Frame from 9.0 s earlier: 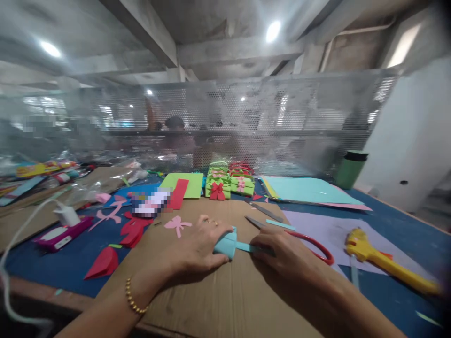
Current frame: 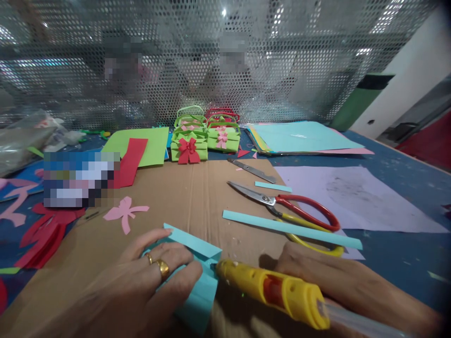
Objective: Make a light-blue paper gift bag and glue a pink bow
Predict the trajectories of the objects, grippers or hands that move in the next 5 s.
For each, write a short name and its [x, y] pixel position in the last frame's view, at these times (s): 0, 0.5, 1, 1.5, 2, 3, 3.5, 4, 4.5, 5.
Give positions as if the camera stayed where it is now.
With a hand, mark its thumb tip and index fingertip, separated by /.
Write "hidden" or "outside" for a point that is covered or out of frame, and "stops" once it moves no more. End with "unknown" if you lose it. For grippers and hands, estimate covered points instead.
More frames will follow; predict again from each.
light-blue folded paper bag: [192, 280] [196, 284] [200, 289] [200, 289] [201, 284] [204, 281] [205, 281] stops
long light-blue paper strip: [290, 229] [290, 229] [290, 229] [241, 218] [281, 270] [348, 295] [343, 289] [341, 288] [340, 290] [348, 296]

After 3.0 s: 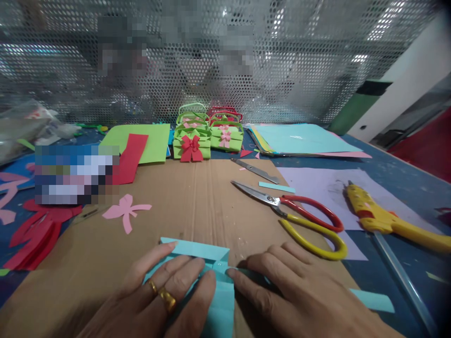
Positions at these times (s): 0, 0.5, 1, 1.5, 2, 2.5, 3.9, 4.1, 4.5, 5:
light-blue folded paper bag: [213, 284] [213, 283] [214, 283] [214, 283] [215, 284] [214, 284] [207, 304] [207, 296] [200, 277] hidden
long light-blue paper strip: [359, 298] [353, 291] [352, 290] [352, 293] [358, 298] [357, 296] [319, 305] [319, 305] [307, 306] hidden
right hand: [244, 287]/[235, 280] [242, 286]/[238, 287] [246, 288]/[238, 286] [241, 290]/[224, 277] [232, 286]/[219, 273] [239, 284]/[223, 272] unknown

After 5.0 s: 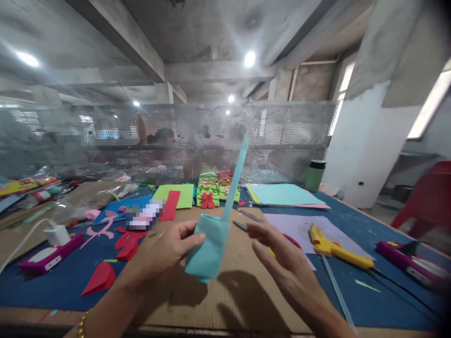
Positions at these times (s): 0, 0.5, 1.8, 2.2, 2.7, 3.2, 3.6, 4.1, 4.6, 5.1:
light-blue folded paper bag: [207, 248] [214, 249] [213, 249] [214, 254] [214, 261] [204, 250] [203, 249] [202, 248] [200, 243] [198, 239]
long light-blue paper strip: [236, 178] [243, 187] [237, 194] [238, 196] [247, 200] [232, 280] [224, 281] [222, 283] [205, 286] [200, 275]
left hand: [211, 234]/[217, 231] [228, 224]/[226, 227] unknown
right hand: [252, 245]/[246, 232] [229, 217]/[237, 229] [226, 223]/[231, 233] [226, 227]/[233, 238] [234, 216]/[233, 222] [223, 239]/[211, 235] [220, 242]/[210, 241] [219, 241]/[211, 240] [221, 246]/[207, 242] [210, 254]/[199, 248]

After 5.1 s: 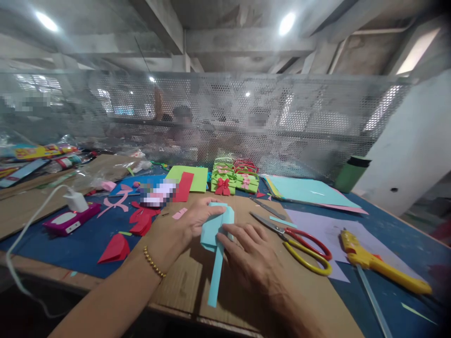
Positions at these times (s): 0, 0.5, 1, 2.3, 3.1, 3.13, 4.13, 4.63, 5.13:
light-blue folded paper bag: [215, 228] [243, 213] [246, 214] [244, 214] [245, 234] [241, 239] [241, 271] [218, 274] [218, 281]
long light-blue paper strip: [217, 268] [285, 212] [280, 212] [281, 215] [283, 227] [279, 230] [262, 224] [245, 232] [254, 252]
left hand: [229, 203]/[228, 203] [229, 194]/[226, 196] [247, 224]/[242, 205] [251, 222]/[250, 220] [237, 209]/[241, 196] [246, 219]/[252, 204] [261, 260]/[251, 267] [243, 264]/[238, 259] [264, 254]/[267, 245]
right hand: [230, 248]/[217, 239] [267, 220]/[262, 219] [265, 219]/[266, 222] [265, 219]/[266, 227] [273, 236]/[280, 258] [272, 240]/[277, 260] [274, 240]/[271, 271] [256, 268]/[238, 253] [256, 275]/[238, 264]

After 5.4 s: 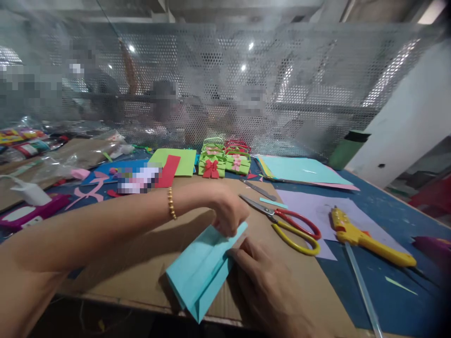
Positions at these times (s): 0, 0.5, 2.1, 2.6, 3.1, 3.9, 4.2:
light-blue folded paper bag: [202, 269] [217, 259] [215, 258] [213, 257] stops
long light-blue paper strip: [238, 234] [236, 235] [247, 248] stops
yellow hot glue gun: [356, 236] [356, 236] [357, 265] [281, 274] [272, 275] [279, 274] [276, 272]
left hand: [231, 236]/[240, 228] [222, 285]/[227, 269] [195, 296]/[219, 270] [199, 299]/[219, 268] [205, 301]/[219, 264] stops
right hand: [239, 260]/[222, 257] [244, 267]/[227, 261] [370, 287]/[349, 297] [305, 303]/[285, 285] [291, 305]/[277, 273] [300, 301]/[287, 274] [297, 299]/[284, 269]

